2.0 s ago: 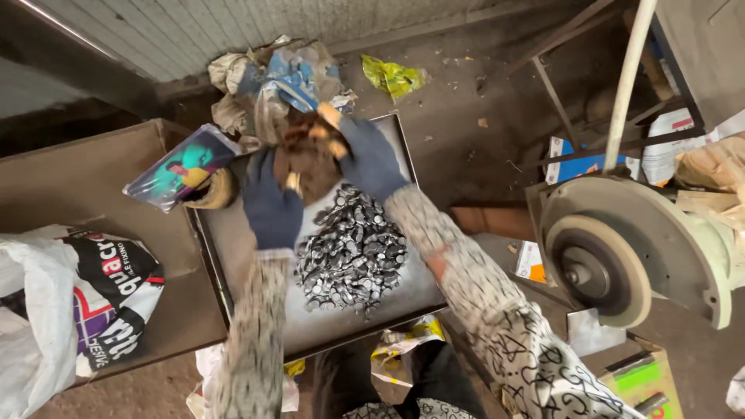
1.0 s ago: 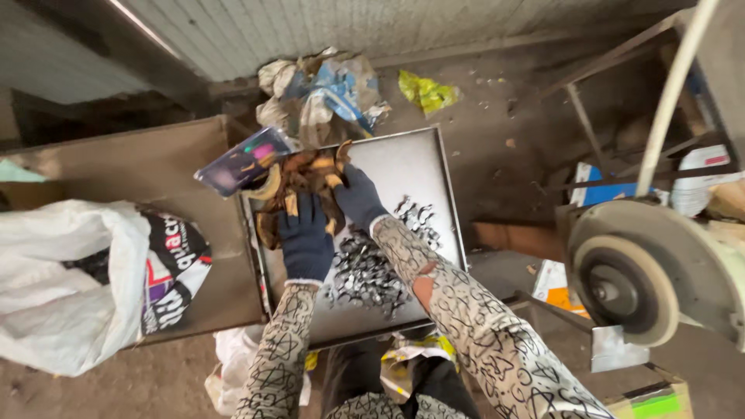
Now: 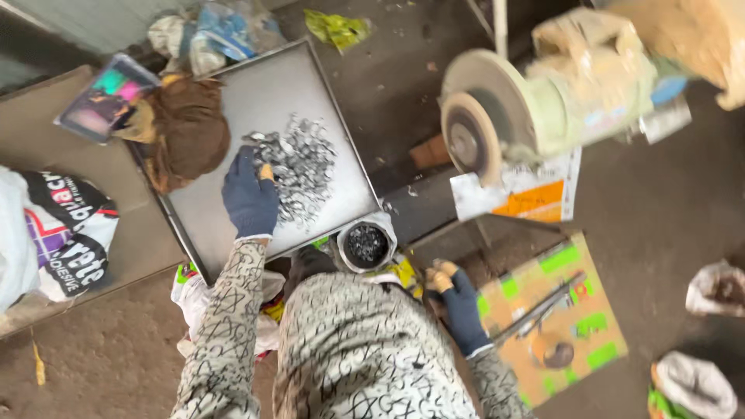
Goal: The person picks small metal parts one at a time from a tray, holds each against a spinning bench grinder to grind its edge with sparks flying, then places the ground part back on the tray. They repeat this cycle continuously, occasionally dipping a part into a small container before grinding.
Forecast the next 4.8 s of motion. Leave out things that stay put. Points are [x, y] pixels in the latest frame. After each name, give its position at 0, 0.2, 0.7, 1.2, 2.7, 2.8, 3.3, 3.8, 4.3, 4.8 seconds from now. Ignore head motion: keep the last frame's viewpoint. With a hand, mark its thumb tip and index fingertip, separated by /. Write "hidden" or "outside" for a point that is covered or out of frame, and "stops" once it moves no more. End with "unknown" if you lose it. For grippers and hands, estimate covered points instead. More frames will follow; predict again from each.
pile of small shiny metal parts: [293, 169] [290, 174] [291, 166] [288, 154] [281, 145] stops
small shiny metal part: hidden hidden hidden hidden [462, 222] [474, 204] [473, 193] [446, 260] hidden hidden
left hand: [269, 161]/[248, 136] [312, 175]/[295, 148] [319, 152]/[295, 116] [316, 125]/[287, 84] [450, 221]/[450, 202] [464, 205]/[466, 183] [447, 196]/[453, 181] [443, 237]/[432, 205] [338, 183]/[333, 165] [445, 205]/[446, 192]
right hand: [441, 272]/[438, 257] [475, 277]/[470, 265] [443, 266]/[439, 253] [447, 267]/[442, 256] [456, 240]/[471, 227] [466, 217]/[482, 207] [470, 208]/[483, 197] [464, 247]/[449, 243] [419, 253]/[412, 246] [458, 218]/[474, 202]

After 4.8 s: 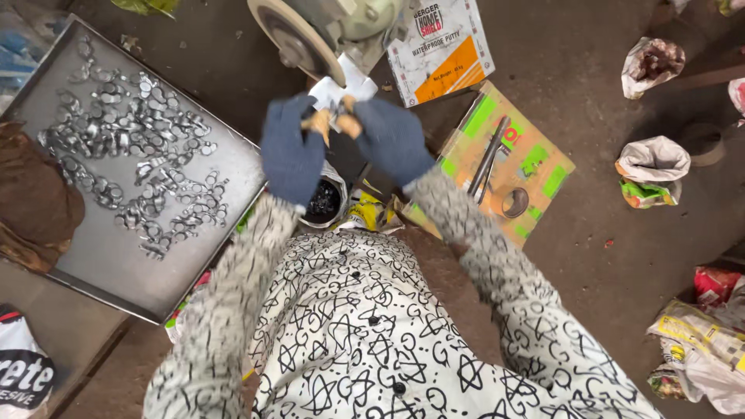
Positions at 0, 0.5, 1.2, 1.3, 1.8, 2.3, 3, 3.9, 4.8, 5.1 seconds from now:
small shiny metal part: [333, 114] [349, 90] [362, 201] [368, 208] [359, 218] hidden hidden hidden hidden hidden
small shiny metal part: hidden hidden hidden hidden hidden [326, 134] [349, 89] hidden hidden hidden
left hand: [321, 118]/[315, 104] [342, 99]/[321, 90] [320, 199]/[298, 161] [254, 189]/[219, 157] [224, 178]/[230, 156] [320, 144]/[313, 137] [340, 102]/[318, 95] [212, 134]/[188, 130] [341, 96]/[327, 90] [330, 105]/[332, 90]
right hand: [337, 124]/[343, 98] [349, 104]/[361, 86] [363, 173]/[354, 179] [371, 179]/[357, 184] [358, 191]/[348, 185] [324, 157]/[335, 138] [350, 106]/[361, 89] [363, 173]/[354, 178] [347, 105]/[362, 86] [355, 101]/[363, 87]

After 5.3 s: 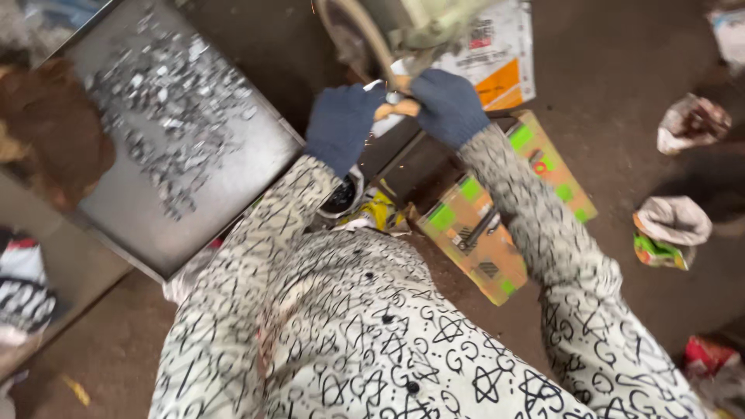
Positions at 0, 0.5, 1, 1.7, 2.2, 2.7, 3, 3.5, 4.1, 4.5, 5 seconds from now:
small shiny metal part: [391, 98] [383, 224] hidden hidden hidden hidden hidden hidden hidden hidden hidden
small shiny metal part: hidden hidden [348, 167] [393, 97] [393, 96] [367, 215] hidden hidden hidden hidden hidden
small shiny metal part: hidden hidden hidden hidden hidden hidden [333, 156] [393, 98] hidden hidden hidden
left hand: [388, 112]/[381, 101] [266, 119]/[256, 102] [335, 175]/[344, 156] [378, 103]/[375, 92] [387, 114]/[383, 106] [237, 105]/[209, 87] [331, 157]/[326, 129] [382, 102]/[370, 88] [388, 140]/[386, 133] [225, 142]/[230, 116] [342, 168]/[361, 146]
right hand: [400, 111]/[403, 92] [440, 194]/[384, 177] [355, 189]/[361, 157] [389, 109]/[408, 96] [401, 107]/[406, 85] [374, 180]/[360, 184] [356, 170]/[334, 180] [389, 111]/[406, 95] [413, 119]/[414, 107] [353, 209]/[346, 200] [356, 164]/[359, 153]

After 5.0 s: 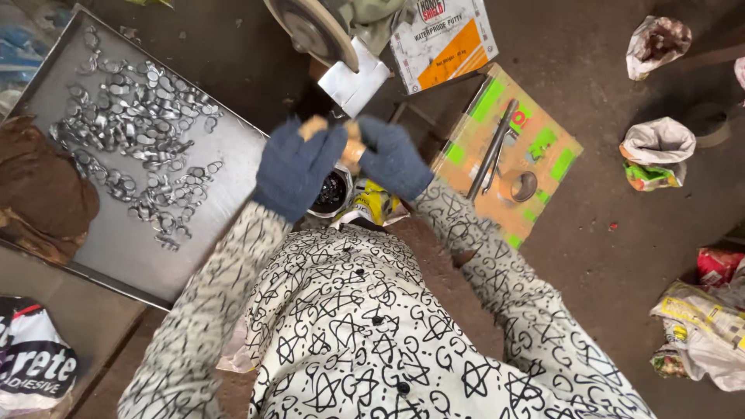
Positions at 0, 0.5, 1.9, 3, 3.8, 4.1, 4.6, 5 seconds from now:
small shiny metal part: [336, 121] [360, 75] hidden hidden hidden hidden hidden hidden
small shiny metal part: hidden hidden [327, 148] [351, 98] hidden hidden hidden hidden
small shiny metal part: hidden hidden hidden hidden hidden [327, 126] [348, 92] [352, 89]
left hand: [327, 154]/[340, 127] [333, 83]/[329, 71] [327, 150]/[327, 127] [346, 108]/[339, 105] [252, 133]/[229, 118] [323, 136]/[319, 128] [338, 101]/[321, 92] [350, 109]/[344, 98]
right hand: [340, 148]/[340, 137] [357, 91]/[372, 74] [338, 178]/[336, 147] [368, 101]/[360, 83] [305, 202]/[312, 189] [327, 154]/[337, 133] [351, 109]/[360, 90] [368, 98]/[363, 76]

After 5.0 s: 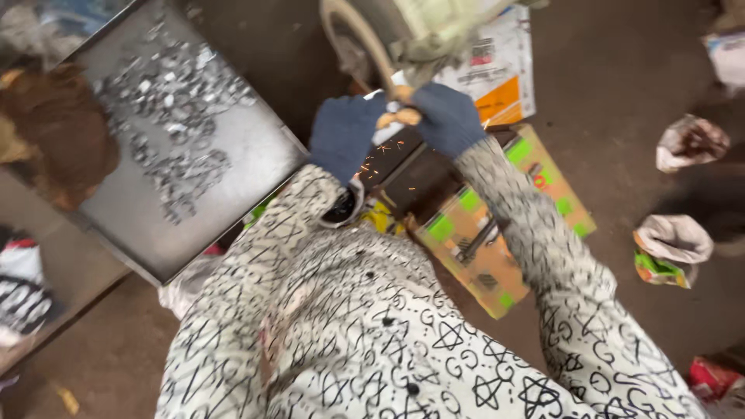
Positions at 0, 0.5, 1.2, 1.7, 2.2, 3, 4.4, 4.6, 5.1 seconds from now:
left hand: [385, 125]/[382, 113] [257, 86]/[253, 65] [380, 117]/[367, 97] [374, 120]/[376, 108] [260, 98]/[234, 88] [384, 142]/[387, 118] [252, 104]/[227, 78] [274, 138]/[259, 118] [356, 159]/[355, 143]
right hand: [405, 119]/[406, 97] [379, 207]/[367, 208] [387, 123]/[402, 105] [396, 118]/[407, 97] [373, 194]/[372, 195] [396, 161]/[410, 141] [384, 193]/[367, 193] [344, 199]/[348, 189] [367, 171]/[378, 159]

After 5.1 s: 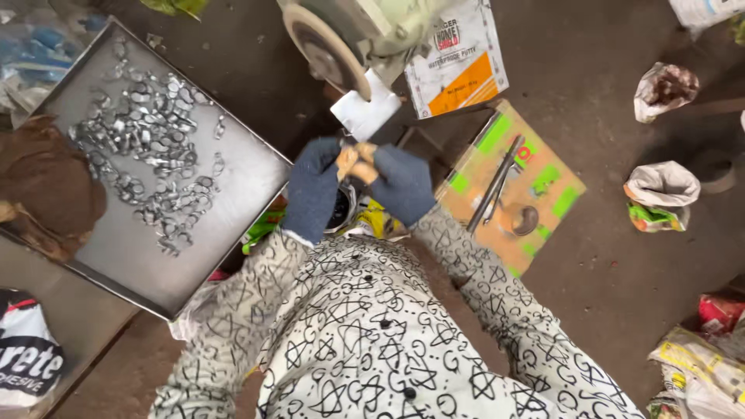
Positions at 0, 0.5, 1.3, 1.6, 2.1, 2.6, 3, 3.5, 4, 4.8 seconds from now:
small shiny metal part: [348, 144] [368, 108] [375, 220] hidden hidden hidden hidden hidden hidden hidden
small shiny metal part: hidden hidden hidden [288, 152] [369, 104] [372, 104] hidden hidden hidden hidden
small shiny metal part: hidden hidden hidden [223, 168] [223, 168] [223, 168] [279, 146] [361, 113] [371, 105] hidden
left hand: [342, 158]/[338, 143] [356, 115]/[340, 105] [232, 106]/[205, 91] [298, 153]/[281, 131] [360, 110]/[342, 99] [367, 126]/[361, 116] [241, 167]/[243, 146] [351, 117]/[343, 93] [360, 118]/[348, 102] [226, 180]/[223, 164]
right hand: [355, 168]/[364, 154] [367, 122]/[380, 109] [375, 191]/[358, 187] [332, 194]/[341, 170] [368, 118]/[382, 104] [386, 110]/[392, 95] [352, 199]/[344, 198] [364, 129]/[374, 112] [378, 114]/[380, 97] [342, 197]/[347, 185]

